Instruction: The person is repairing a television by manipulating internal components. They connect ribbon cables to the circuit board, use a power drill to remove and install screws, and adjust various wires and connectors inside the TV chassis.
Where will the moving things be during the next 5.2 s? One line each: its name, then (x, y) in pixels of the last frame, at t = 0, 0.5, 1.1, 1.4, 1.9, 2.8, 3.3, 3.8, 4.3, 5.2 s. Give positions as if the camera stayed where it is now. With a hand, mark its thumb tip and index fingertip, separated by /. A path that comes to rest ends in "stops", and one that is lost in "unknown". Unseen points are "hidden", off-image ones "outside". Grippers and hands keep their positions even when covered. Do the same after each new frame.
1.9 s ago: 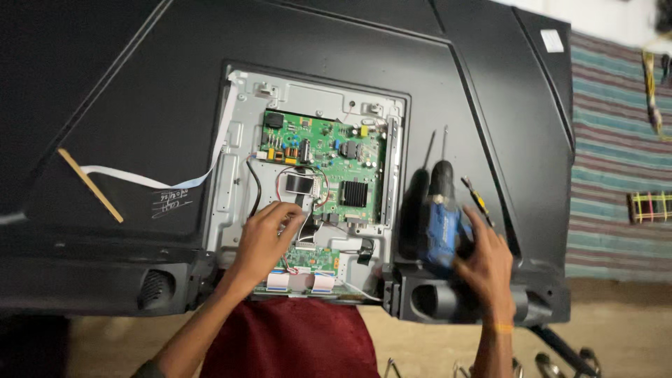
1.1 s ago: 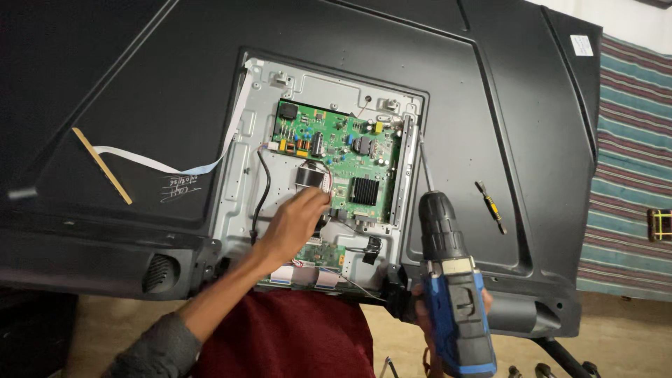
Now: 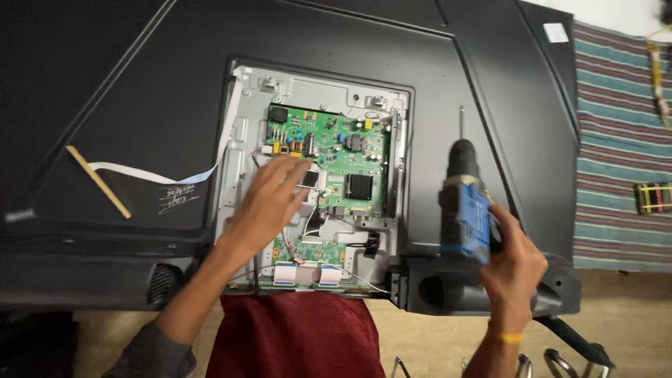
blue and black cordless drill: (465, 208) (445, 193) (444, 199) stops
red and white wire with plug: (284, 231) (282, 231) (280, 239) (277, 225) (264, 218) (177, 261) (199, 243) (218, 217) (191, 210) (191, 210)
left hand: (298, 189)/(303, 162) (312, 194)/(302, 181) (301, 199)/(299, 163) (276, 191)/(277, 168) (245, 188)/(247, 176) (10, 285)/(67, 254) (160, 215)/(157, 224) (200, 222)/(182, 209) (286, 242)/(275, 228) (301, 250)/(292, 238)
right hand: (483, 245)/(494, 208) (467, 219)/(468, 184) (461, 232)/(469, 191) (462, 231)/(469, 192) (463, 233)/(469, 192) (463, 232)/(469, 192) (459, 233)/(469, 191) (461, 231)/(468, 192) (458, 235)/(468, 191) (457, 234)/(467, 191)

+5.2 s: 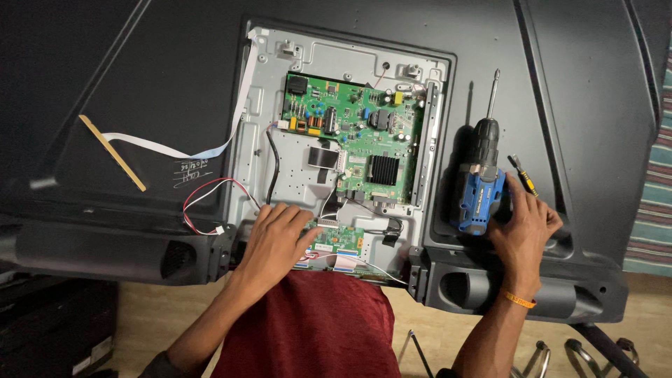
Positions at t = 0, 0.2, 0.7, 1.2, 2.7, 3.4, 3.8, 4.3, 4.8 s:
black flat ribbon cable: (321, 168) (321, 168) (321, 168) (321, 168) (327, 182) (324, 177) (324, 174) stops
left hand: (318, 232)/(309, 218) (319, 229)/(312, 215) (309, 229)/(309, 211) (304, 238)/(312, 217) (324, 255)/(323, 224) (314, 210)/(311, 196) (313, 169)/(313, 144) (318, 177)/(316, 154) (319, 174)/(319, 149)
right hand: (489, 223)/(507, 177) (493, 223)/(508, 177) (473, 224)/(480, 208) (342, 239)/(343, 221) (341, 240)/(343, 233) (338, 224)/(351, 206) (346, 223)/(355, 208) (334, 222)/(341, 207) (317, 221)/(322, 205)

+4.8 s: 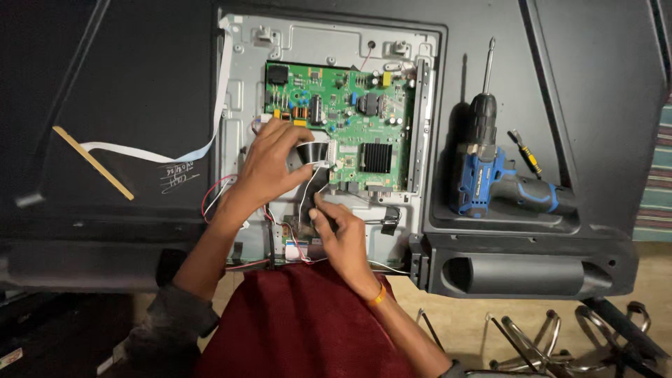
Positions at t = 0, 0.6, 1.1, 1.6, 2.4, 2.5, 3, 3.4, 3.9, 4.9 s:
left hand: (310, 164)/(308, 139) (294, 160)/(304, 135) (291, 152)/(290, 144) (288, 160)/(284, 156) (301, 169)/(300, 141) (301, 171)/(301, 149) (311, 173)/(311, 152) (310, 161)/(310, 146) (283, 160)/(308, 145) (306, 160)/(307, 156)
right hand: (313, 213)/(317, 196) (316, 211)/(316, 193) (328, 213)/(325, 196) (328, 214)/(323, 198) (320, 206)/(308, 198) (321, 207)/(309, 198) (325, 224)/(328, 203) (336, 219)/(340, 197) (331, 210)/(330, 198) (343, 204)/(339, 196)

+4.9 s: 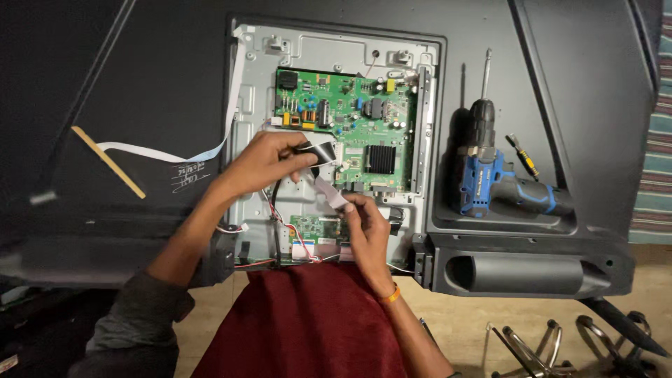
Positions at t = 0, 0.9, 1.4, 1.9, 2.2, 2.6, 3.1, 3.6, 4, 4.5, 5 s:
black flat ribbon cable: (315, 161) (306, 175) (279, 178) (288, 89) (333, 75) (396, 93) (249, 96) (310, 146) (275, 156) (250, 169) (265, 156)
small piece of black tape: hidden hidden (326, 189) (326, 189) (326, 189) (326, 189) (322, 148) (331, 121) (339, 97) (354, 188) (351, 226)
left hand: (313, 162)/(314, 158) (312, 183)/(294, 190) (286, 158)/(296, 147) (272, 67)/(328, 79) (344, 17)/(385, 77) (419, 117)/(407, 121) (238, 100)/(283, 121) (307, 163)/(316, 191) (285, 176)/(307, 198) (172, 180)/(175, 168) (291, 220)/(280, 188)
right hand: (349, 206)/(344, 199) (312, 267)/(323, 268) (272, 245)/(283, 220) (402, 104)/(375, 91) (425, 102)/(424, 72) (455, 75)/(458, 58) (329, 145)/(323, 139) (327, 135)/(325, 144) (341, 99)/(342, 98) (369, 203)/(362, 198) (369, 222)/(368, 212)

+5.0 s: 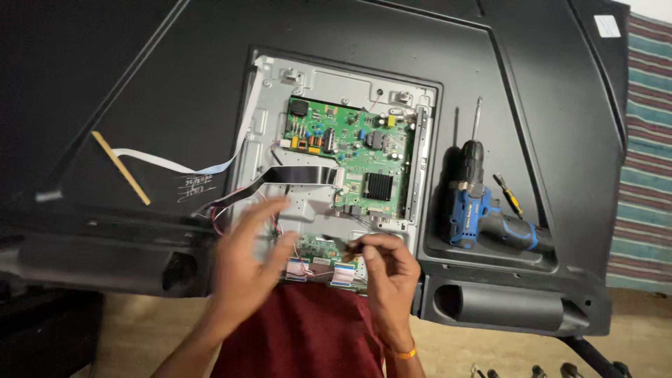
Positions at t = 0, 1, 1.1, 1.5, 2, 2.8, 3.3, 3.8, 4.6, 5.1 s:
small piece of black tape: (348, 248) hidden hidden hidden (345, 252) (308, 243) (321, 244) (325, 241) hidden hidden
left hand: (291, 238)/(283, 206) (309, 233)/(325, 225) (307, 232)/(324, 229) (319, 244)/(336, 237) (339, 250)/(350, 252) (302, 239)/(305, 235) (317, 238)/(333, 225) (316, 232)/(336, 225) (330, 264)/(342, 285) (341, 288)/(351, 290)
right hand: (364, 246)/(364, 237) (320, 254)/(317, 230) (322, 248)/(321, 228) (335, 250)/(330, 235) (342, 284)/(355, 239) (474, 237)/(477, 228) (366, 257)/(372, 240) (331, 252)/(334, 230) (335, 277)/(338, 250) (443, 335)/(445, 325)

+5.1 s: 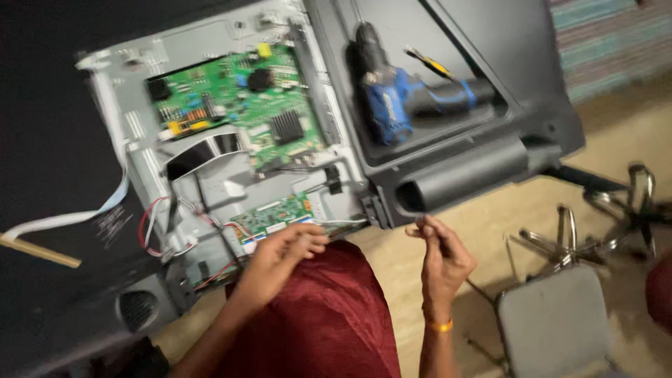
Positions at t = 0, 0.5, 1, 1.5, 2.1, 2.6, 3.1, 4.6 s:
blue and black cordless drill: (387, 94) (387, 94) (387, 94) (387, 94) (400, 87) (295, 80) (274, 65) (367, 73)
small piece of black tape: hidden (393, 239) (505, 191) hidden hidden hidden hidden hidden
left hand: (307, 237)/(323, 233) (264, 220)/(283, 224) (255, 226)/(273, 228) (281, 205)/(300, 207) (284, 183)/(297, 183) (235, 98)/(250, 83) (231, 96)/(246, 80) (204, 117)/(245, 104)
right hand: (427, 227)/(425, 217) (389, 227)/(388, 226) (504, 186)/(509, 174) (472, 174)/(480, 151) (426, 106)/(431, 58) (335, 115)/(339, 75) (322, 103)/(330, 81) (431, 120)/(409, 42)

